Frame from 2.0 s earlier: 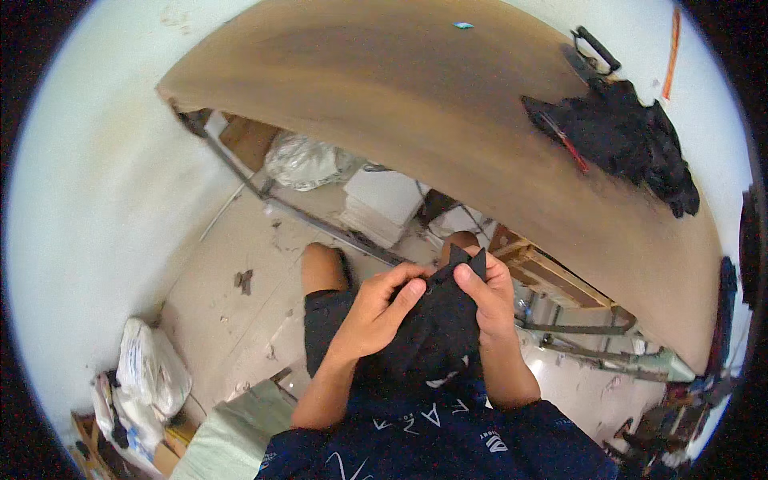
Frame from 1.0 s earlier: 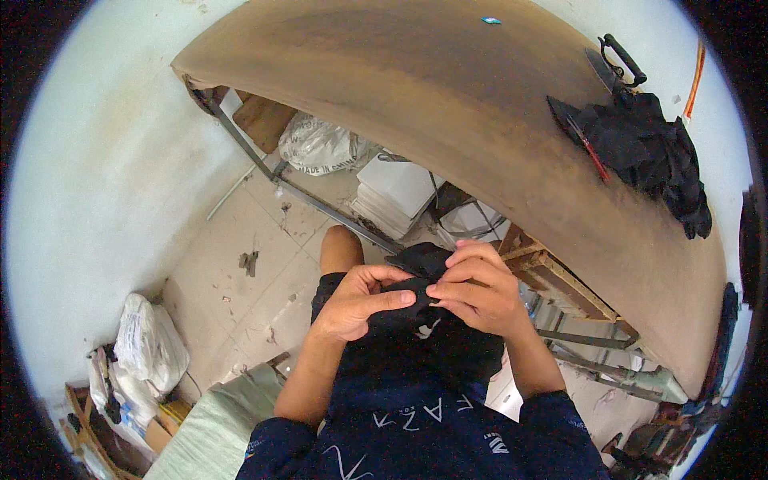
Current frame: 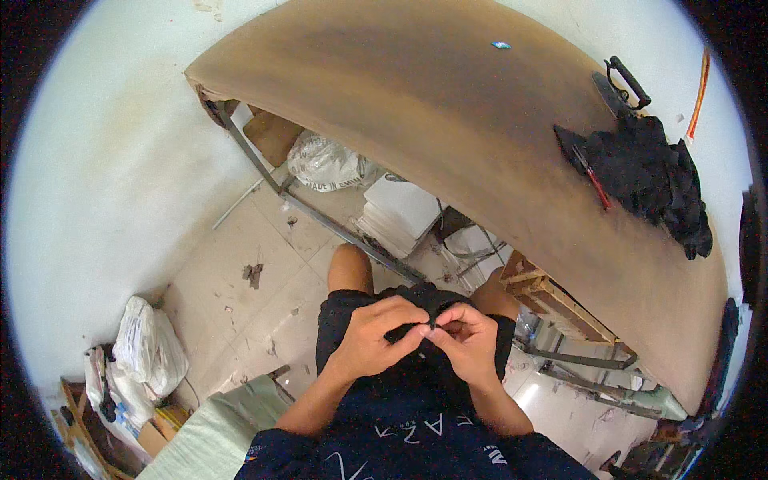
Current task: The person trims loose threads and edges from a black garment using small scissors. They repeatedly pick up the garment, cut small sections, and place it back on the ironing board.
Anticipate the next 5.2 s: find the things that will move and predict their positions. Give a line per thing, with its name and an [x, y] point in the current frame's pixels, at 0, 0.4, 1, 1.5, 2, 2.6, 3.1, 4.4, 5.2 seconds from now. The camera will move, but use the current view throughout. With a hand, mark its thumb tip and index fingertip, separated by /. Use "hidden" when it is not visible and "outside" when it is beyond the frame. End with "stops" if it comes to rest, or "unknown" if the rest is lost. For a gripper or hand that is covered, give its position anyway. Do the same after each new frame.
black garment with buttons: [418, 330] [419, 324] [415, 335] [420, 337] [424, 324] [410, 316] [407, 315] [410, 325] [410, 316]
left hand: [425, 328]/[424, 316] [422, 335]/[424, 325] [415, 318]/[415, 310] [418, 310]/[412, 296] [407, 324]/[400, 321] [408, 324]/[410, 321] [409, 328]/[410, 319] [413, 315]/[405, 307] [403, 329]/[407, 326]
right hand: [426, 329]/[435, 323] [433, 315]/[452, 292] [416, 323]/[424, 301] [423, 319]/[423, 303] [455, 300]/[463, 281] [423, 341]/[423, 330] [419, 335]/[427, 326] [420, 317]/[418, 306] [414, 340]/[414, 327]

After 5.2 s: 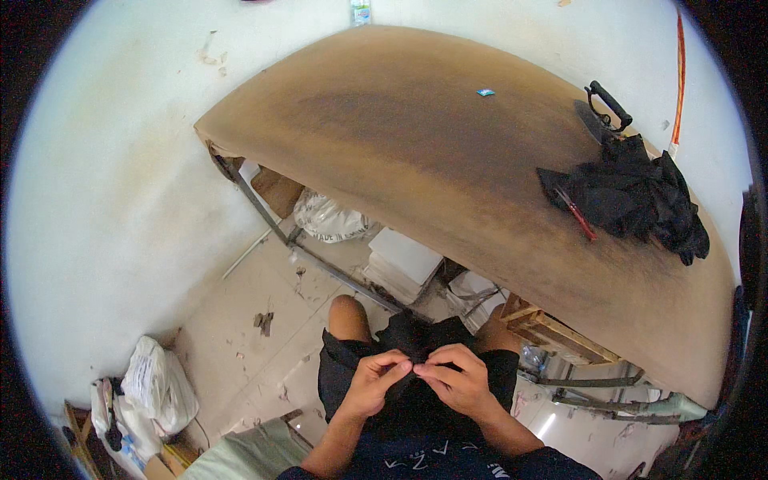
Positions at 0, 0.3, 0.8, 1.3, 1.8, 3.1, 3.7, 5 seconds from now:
right hand: [419, 376]/[418, 363] [415, 380]/[417, 365] [421, 364]/[433, 353] [423, 360]/[420, 348] [421, 363]/[425, 344] [412, 370]/[417, 359] [411, 368]/[420, 361] [440, 342]/[441, 331]

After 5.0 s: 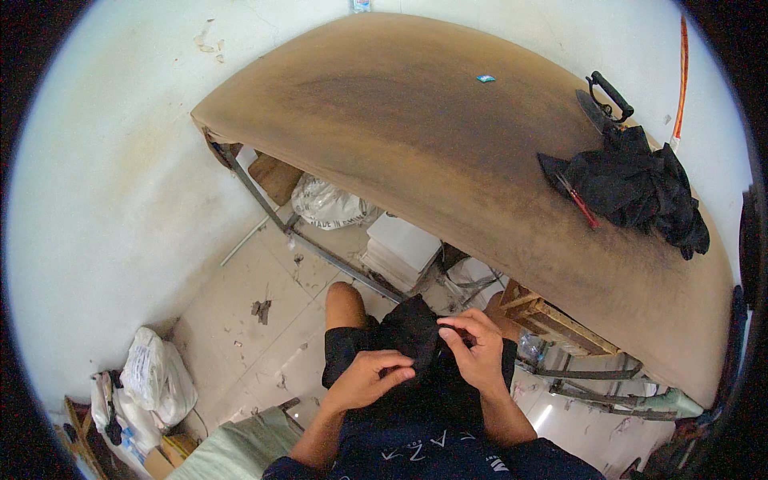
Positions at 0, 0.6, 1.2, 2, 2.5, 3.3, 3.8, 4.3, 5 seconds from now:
left hand: [410, 369]/[409, 360] [409, 362]/[408, 359] [406, 358]/[406, 352] [410, 355]/[410, 346] [403, 362]/[398, 358] [397, 342]/[397, 340] [409, 368]/[404, 357] [406, 361]/[406, 351] [405, 352]/[404, 344]
right hand: [439, 333]/[440, 321] [416, 367]/[414, 356] [409, 369]/[413, 355] [412, 353]/[413, 343] [436, 333]/[443, 314] [409, 372]/[410, 356] [413, 365]/[418, 357] [412, 360]/[418, 347] [408, 357]/[407, 350]

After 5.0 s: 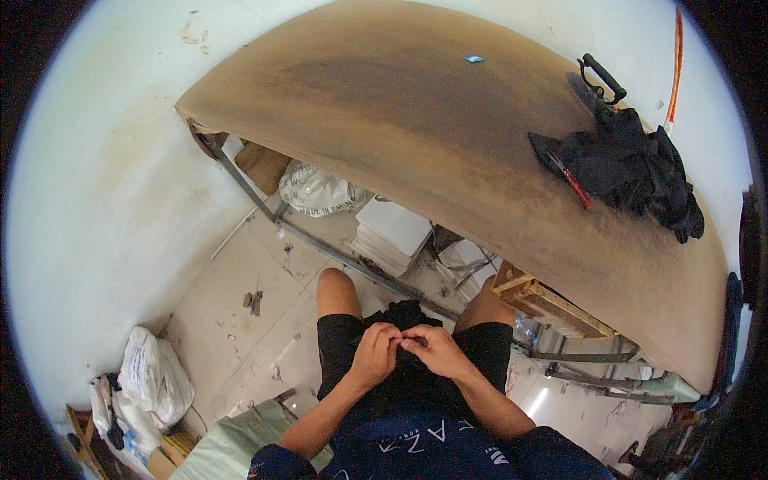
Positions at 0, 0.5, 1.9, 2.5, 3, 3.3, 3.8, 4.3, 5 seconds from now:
black garment with buttons: [402, 342] [392, 347] [388, 347] [397, 352] [399, 349] [397, 344] [394, 340] [346, 373] [367, 323]
left hand: [399, 339]/[397, 331] [390, 332]/[389, 333] [370, 323]/[372, 321] [392, 335]/[390, 328] [409, 353]/[401, 338] [398, 351]/[398, 343] [389, 334]/[386, 329] [196, 425]/[206, 423] [341, 329]/[350, 322]
right hand: [401, 344]/[400, 336] [421, 324]/[420, 304] [410, 350]/[416, 337] [403, 345]/[407, 334] [409, 348]/[417, 340] [404, 350]/[409, 339] [392, 341]/[390, 335] [424, 328]/[413, 308] [418, 365]/[421, 327]

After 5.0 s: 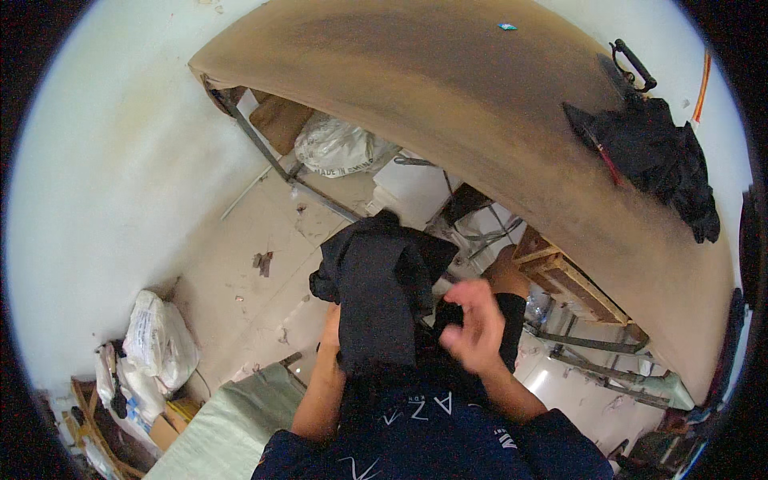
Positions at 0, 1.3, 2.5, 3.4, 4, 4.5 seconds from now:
black garment with buttons: [382, 286] [402, 319] [432, 322] [707, 272] stops
left hand: [355, 290]/[364, 283] [350, 283]/[383, 270] [442, 317]/[464, 284] outside [312, 470]/[464, 372] [302, 415]/[435, 283]
right hand: [437, 331]/[443, 291] [445, 311]/[431, 294] [442, 344]/[456, 282] [631, 423]/[652, 347] outside/[452, 405] [598, 461]/[452, 351]

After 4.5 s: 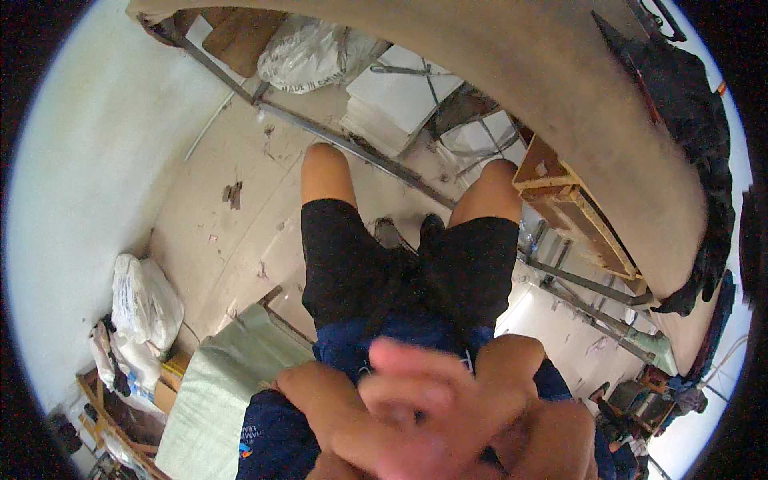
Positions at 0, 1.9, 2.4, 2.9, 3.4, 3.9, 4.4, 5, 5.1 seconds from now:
black garment with white label: [684, 102] [692, 97] [706, 102] [619, 20] [557, 45] [593, 55] [537, 33] [563, 48] [545, 62]
small red thread scissors: [648, 96] [648, 96] [648, 118] [647, 135] [675, 242] [676, 96] [647, 70] [713, 139] [719, 147]
left hand: outside/[430, 323] [496, 189]/[487, 143] outside outside [290, 91]/[280, 78] [531, 15]/outside outside [292, 30]/outside [403, 160]/[391, 92]

